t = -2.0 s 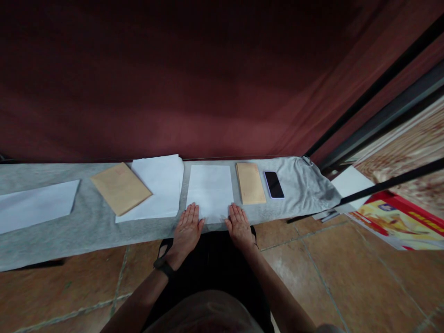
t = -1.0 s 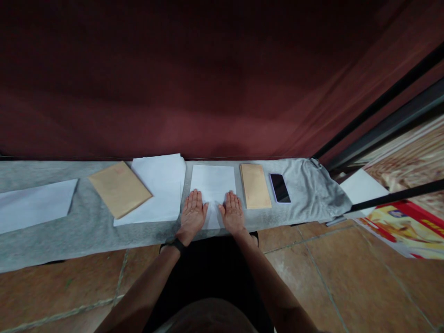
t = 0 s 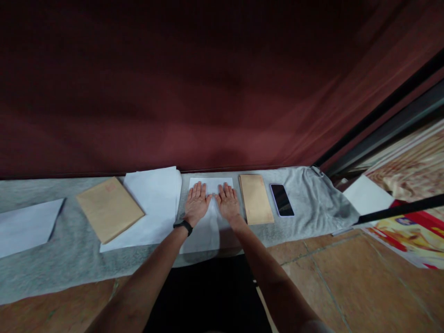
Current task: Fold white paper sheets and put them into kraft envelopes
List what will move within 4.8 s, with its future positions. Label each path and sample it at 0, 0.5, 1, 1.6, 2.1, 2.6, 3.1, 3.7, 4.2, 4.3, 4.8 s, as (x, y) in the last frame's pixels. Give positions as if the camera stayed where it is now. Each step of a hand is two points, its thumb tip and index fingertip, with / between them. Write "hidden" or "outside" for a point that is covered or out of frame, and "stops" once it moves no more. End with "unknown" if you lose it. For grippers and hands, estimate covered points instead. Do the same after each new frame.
left hand: (210, 196)/(204, 185) (207, 192)/(199, 182) (206, 192)/(199, 182) (207, 192)/(199, 182) (209, 214)/(209, 202) (207, 245)/(208, 227) (201, 256)/(198, 234) (202, 262)/(200, 240) (194, 261)/(195, 241) (192, 258)/(194, 241) (185, 252)/(194, 245)
right hand: (216, 196)/(220, 186) (220, 192)/(227, 182) (216, 188)/(219, 179) (208, 229)/(208, 214) (208, 240)/(208, 223) (211, 240)/(210, 224) (226, 245)/(227, 228) (228, 253)/(228, 235) (233, 252)/(233, 235) stops

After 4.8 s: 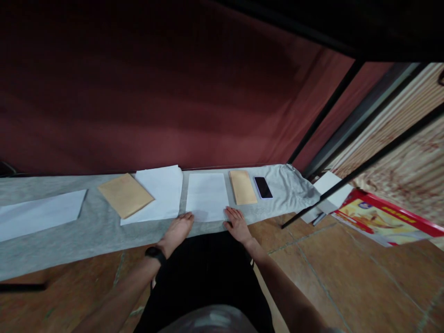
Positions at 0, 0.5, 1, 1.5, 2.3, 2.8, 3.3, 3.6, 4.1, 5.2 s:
left hand: (188, 223)/(194, 220) (190, 233)/(196, 234) (189, 226)/(187, 213) (187, 215)/(187, 209) (188, 214)/(186, 205) (209, 216)/(211, 204) (201, 214)/(195, 203) (197, 215)/(192, 205) (209, 207)/(210, 197) (203, 210)/(199, 200)
right hand: (227, 222)/(224, 210) (235, 223)/(228, 211) (228, 212)/(225, 212) (229, 208)/(228, 206) (227, 211)/(229, 202) (205, 210)/(205, 202) (214, 214)/(219, 203) (221, 215)/(225, 204) (209, 201)/(208, 195) (214, 199)/(220, 190)

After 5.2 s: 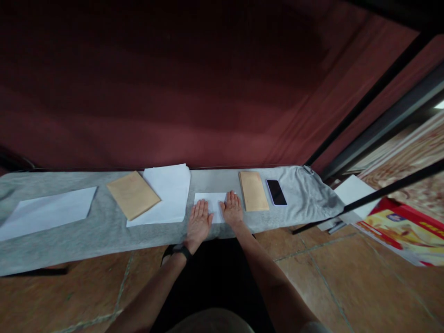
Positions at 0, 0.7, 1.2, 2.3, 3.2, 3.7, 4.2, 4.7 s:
left hand: (210, 215)/(206, 203) (206, 225)/(200, 212) (215, 233)/(215, 218) (212, 227)/(210, 215) (205, 213)/(198, 202) unknown
right hand: (222, 203)/(229, 193) (226, 222)/(231, 208) (219, 233)/(220, 218) (219, 214)/(220, 203) (219, 205)/(222, 195) (218, 210)/(220, 201) (210, 228)/(213, 214) (217, 219)/(216, 208)

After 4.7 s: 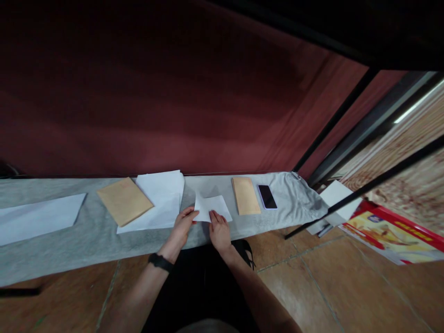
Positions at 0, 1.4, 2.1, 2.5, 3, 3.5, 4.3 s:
right hand: (211, 223)/(210, 212) (225, 226)/(224, 230) (213, 233)/(215, 219) (223, 231)/(227, 217) (220, 222)/(222, 210) (211, 213)/(212, 204) (216, 207)/(223, 198)

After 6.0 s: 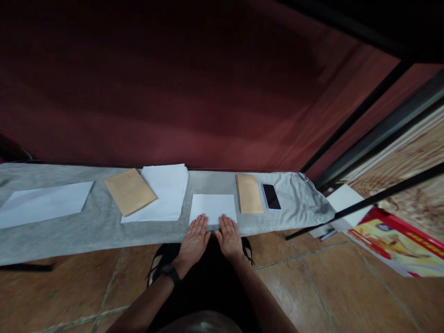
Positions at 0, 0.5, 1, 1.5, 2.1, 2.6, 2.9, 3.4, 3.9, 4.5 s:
left hand: (208, 233)/(208, 219) (210, 228)/(210, 214) (208, 218)/(205, 208) (209, 206)/(204, 196) (206, 208)/(203, 198) (205, 217)/(198, 205) (203, 225)/(196, 211) (215, 233)/(212, 218) (212, 233)/(209, 218) (213, 214)/(215, 203)
right hand: (218, 232)/(220, 219) (220, 222)/(220, 213) (217, 207)/(220, 198) (220, 205)/(226, 196) (210, 216)/(215, 204) (225, 227)/(232, 214) (232, 226)/(238, 215) (224, 232)/(229, 219) (228, 221)/(229, 212) (216, 210)/(216, 201)

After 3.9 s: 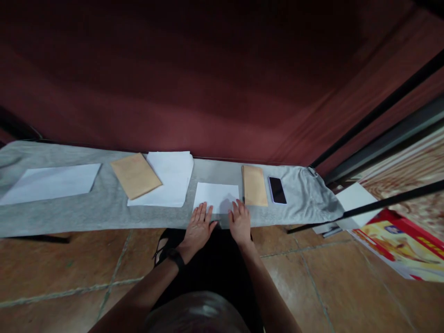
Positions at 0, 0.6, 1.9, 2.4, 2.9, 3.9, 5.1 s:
left hand: (215, 222)/(212, 207) (216, 203)/(218, 192) (205, 210)/(199, 198) (213, 220)/(215, 206) (208, 219)/(205, 206) (223, 208)/(223, 196) unknown
right hand: (231, 211)/(232, 203) (219, 200)/(219, 191) (227, 211)/(235, 200) (218, 219)/(220, 206) (228, 223)/(233, 210) (227, 224)/(234, 210) (228, 219)/(236, 207)

